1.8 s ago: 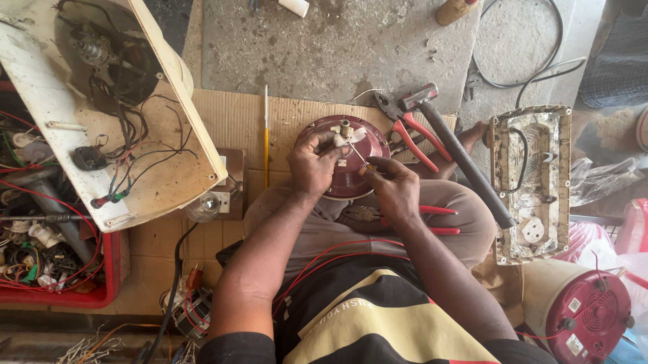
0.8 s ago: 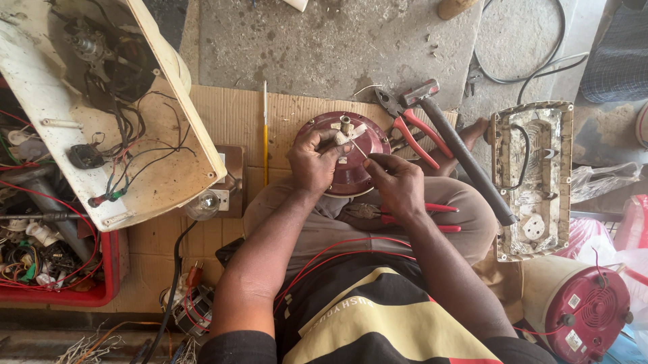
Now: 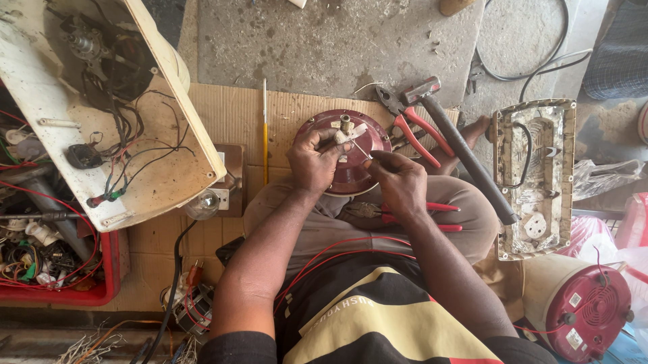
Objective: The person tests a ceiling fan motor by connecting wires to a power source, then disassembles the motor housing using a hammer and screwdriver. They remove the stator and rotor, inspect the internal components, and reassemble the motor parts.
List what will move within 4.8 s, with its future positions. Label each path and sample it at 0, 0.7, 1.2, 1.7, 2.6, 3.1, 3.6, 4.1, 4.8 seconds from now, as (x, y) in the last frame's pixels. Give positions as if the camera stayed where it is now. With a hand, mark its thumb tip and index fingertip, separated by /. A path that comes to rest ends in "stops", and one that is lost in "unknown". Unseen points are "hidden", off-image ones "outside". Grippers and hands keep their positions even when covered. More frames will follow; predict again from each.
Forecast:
left hand: (346, 144)/(338, 134) (347, 141)/(339, 133) (347, 142)/(339, 134) (347, 141)/(338, 132) (345, 139)/(336, 130) (346, 140)/(336, 132) (348, 135)/(343, 117) (348, 136)/(345, 123) (348, 136)/(342, 131)
right hand: (369, 163)/(372, 154) (368, 160)/(370, 155) (374, 154)/(369, 159) (372, 154)/(370, 157) (369, 150)/(367, 154) (369, 156)/(370, 150) (372, 150)/(366, 160) (370, 156)/(373, 148) (361, 152)/(360, 152)

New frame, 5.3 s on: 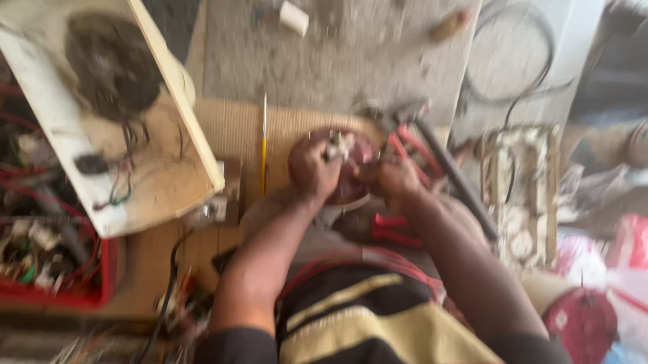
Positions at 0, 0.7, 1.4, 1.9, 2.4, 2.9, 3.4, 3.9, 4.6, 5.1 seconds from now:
maroon round appliance cover: (335, 165) (340, 170) (337, 168) (336, 168) (331, 165) (334, 137) outside outside stops
small screwdriver: (355, 166) (363, 142) (372, 116) (356, 120) (372, 143) (387, 165) hidden hidden hidden hidden
white plastic cylinder: (294, 18) (285, 13) (355, 130) (352, 150) (345, 140) (340, 118) outside outside outside hidden
cream motor housing with wires: (116, 113) (116, 113) (116, 113) (116, 113) (116, 113) (116, 113) (116, 113) (116, 113) (253, 92) (353, 172)
left hand: (344, 147)/(333, 152) (359, 167)/(354, 154) (348, 163)/(337, 144) (343, 156)/(334, 139) (301, 139)/(297, 141) (302, 121)/(309, 112) (227, 194)/(235, 193) (96, 220)/(116, 211) (235, 170)/(250, 159) (324, 225)/(323, 209)
right hand: (358, 183)/(354, 167) (277, 25)/outside (350, 127)/(353, 128) (336, 125)/(334, 135) (355, 138)/(361, 157) (367, 145)/(359, 139) outside (312, 51)/(307, 55) (350, 129)/(337, 123) (399, 201)/(393, 195)

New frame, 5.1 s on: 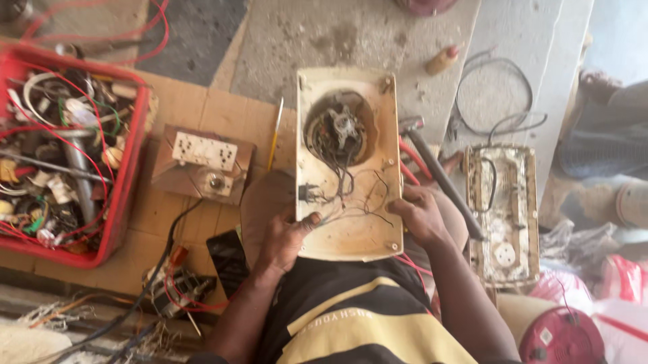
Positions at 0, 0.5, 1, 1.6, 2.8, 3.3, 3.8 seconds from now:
cream motor housing with wires: (349, 164) (340, 168) (338, 165) (335, 169) (336, 166) (338, 169) (341, 171)
left hand: (318, 217)/(319, 207) (301, 215)/(298, 201) (311, 253)/(305, 231) (324, 237)/(329, 229) (333, 249)/(340, 222) (419, 198)/(425, 186) (419, 197)/(425, 198)
right hand: (389, 206)/(384, 203) (401, 163)/(400, 153) (431, 178)/(428, 171) (425, 244)/(423, 229) (423, 177)/(421, 166) (431, 202)/(429, 196) (438, 203)/(434, 207)

